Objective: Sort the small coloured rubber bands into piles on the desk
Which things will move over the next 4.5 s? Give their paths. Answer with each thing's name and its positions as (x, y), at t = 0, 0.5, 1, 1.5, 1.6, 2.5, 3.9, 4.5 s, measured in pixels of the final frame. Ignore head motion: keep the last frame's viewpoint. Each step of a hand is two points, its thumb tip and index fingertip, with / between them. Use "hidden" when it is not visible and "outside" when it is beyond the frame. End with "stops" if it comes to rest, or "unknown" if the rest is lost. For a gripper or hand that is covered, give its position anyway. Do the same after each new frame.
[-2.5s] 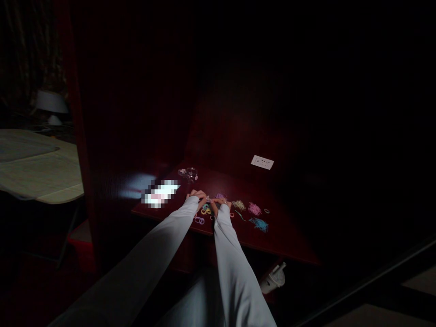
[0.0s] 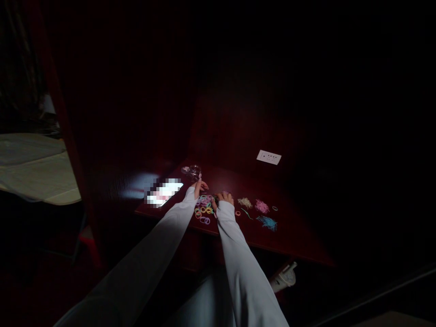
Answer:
left hand: (200, 176)/(206, 188) (202, 179)/(206, 189) (202, 177)/(205, 189) (202, 177)/(206, 190) (203, 177)/(207, 190) (207, 183)/(209, 191) (214, 191)/(211, 198) (212, 190)/(212, 195)
right hand: (212, 199)/(213, 195) (213, 195)/(213, 197) (209, 197)/(208, 200) (213, 199)/(214, 200) (213, 200)/(213, 200) (214, 196)/(214, 198) (214, 195)/(212, 199) (220, 193)/(219, 197)

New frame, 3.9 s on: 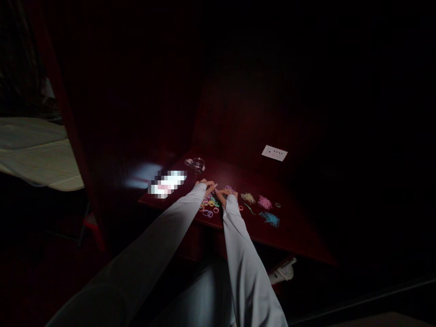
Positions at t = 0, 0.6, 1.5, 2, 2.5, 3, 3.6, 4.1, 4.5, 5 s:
right hand: (217, 188)/(215, 192) (223, 187)/(222, 191) (215, 192)/(216, 193) (216, 199)/(215, 195) (218, 195)/(217, 199) (221, 192)/(219, 193) (218, 190)/(218, 192) (218, 190)/(217, 196) stops

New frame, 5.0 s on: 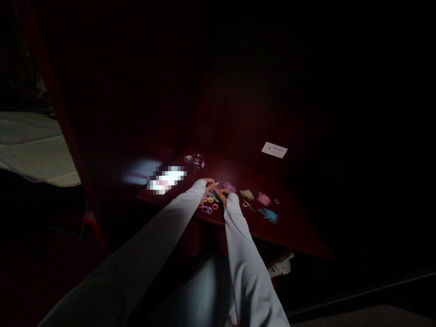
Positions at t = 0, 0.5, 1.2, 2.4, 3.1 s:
small pale rubber band: (217, 187) (217, 186) (251, 183) hidden hidden
right hand: (215, 188)/(213, 192) (216, 188)/(215, 192) (257, 180)/(252, 182) unknown

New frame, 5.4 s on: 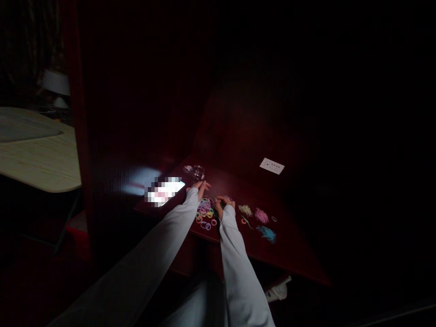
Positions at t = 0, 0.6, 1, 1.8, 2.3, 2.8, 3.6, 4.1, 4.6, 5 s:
left hand: (204, 181)/(209, 188) (212, 192)/(214, 197) (211, 191)/(212, 195) (209, 200)/(212, 199) (206, 195)/(210, 196) (208, 194)/(210, 196) (208, 193)/(211, 196) (208, 188)/(212, 196) stops
right hand: (215, 200)/(214, 197) (213, 199)/(212, 198) (210, 198)/(210, 195) (218, 203)/(215, 203) (212, 204)/(210, 205) unknown

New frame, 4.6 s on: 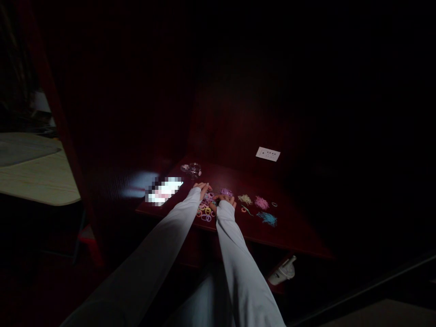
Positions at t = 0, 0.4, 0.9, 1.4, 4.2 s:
left hand: (206, 184)/(211, 192) (207, 184)/(211, 193) (207, 184)/(212, 193) (214, 189)/(212, 196) (215, 187)/(209, 195)

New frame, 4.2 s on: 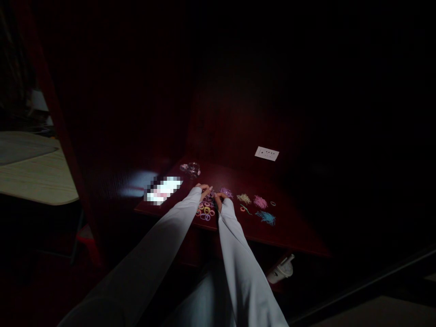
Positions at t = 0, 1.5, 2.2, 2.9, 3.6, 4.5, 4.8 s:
left hand: (214, 186)/(208, 194) (215, 187)/(210, 195) (213, 191)/(210, 196) (199, 194)/(203, 195) (194, 204)/(198, 204) (199, 211)/(200, 209) (197, 208)/(199, 207)

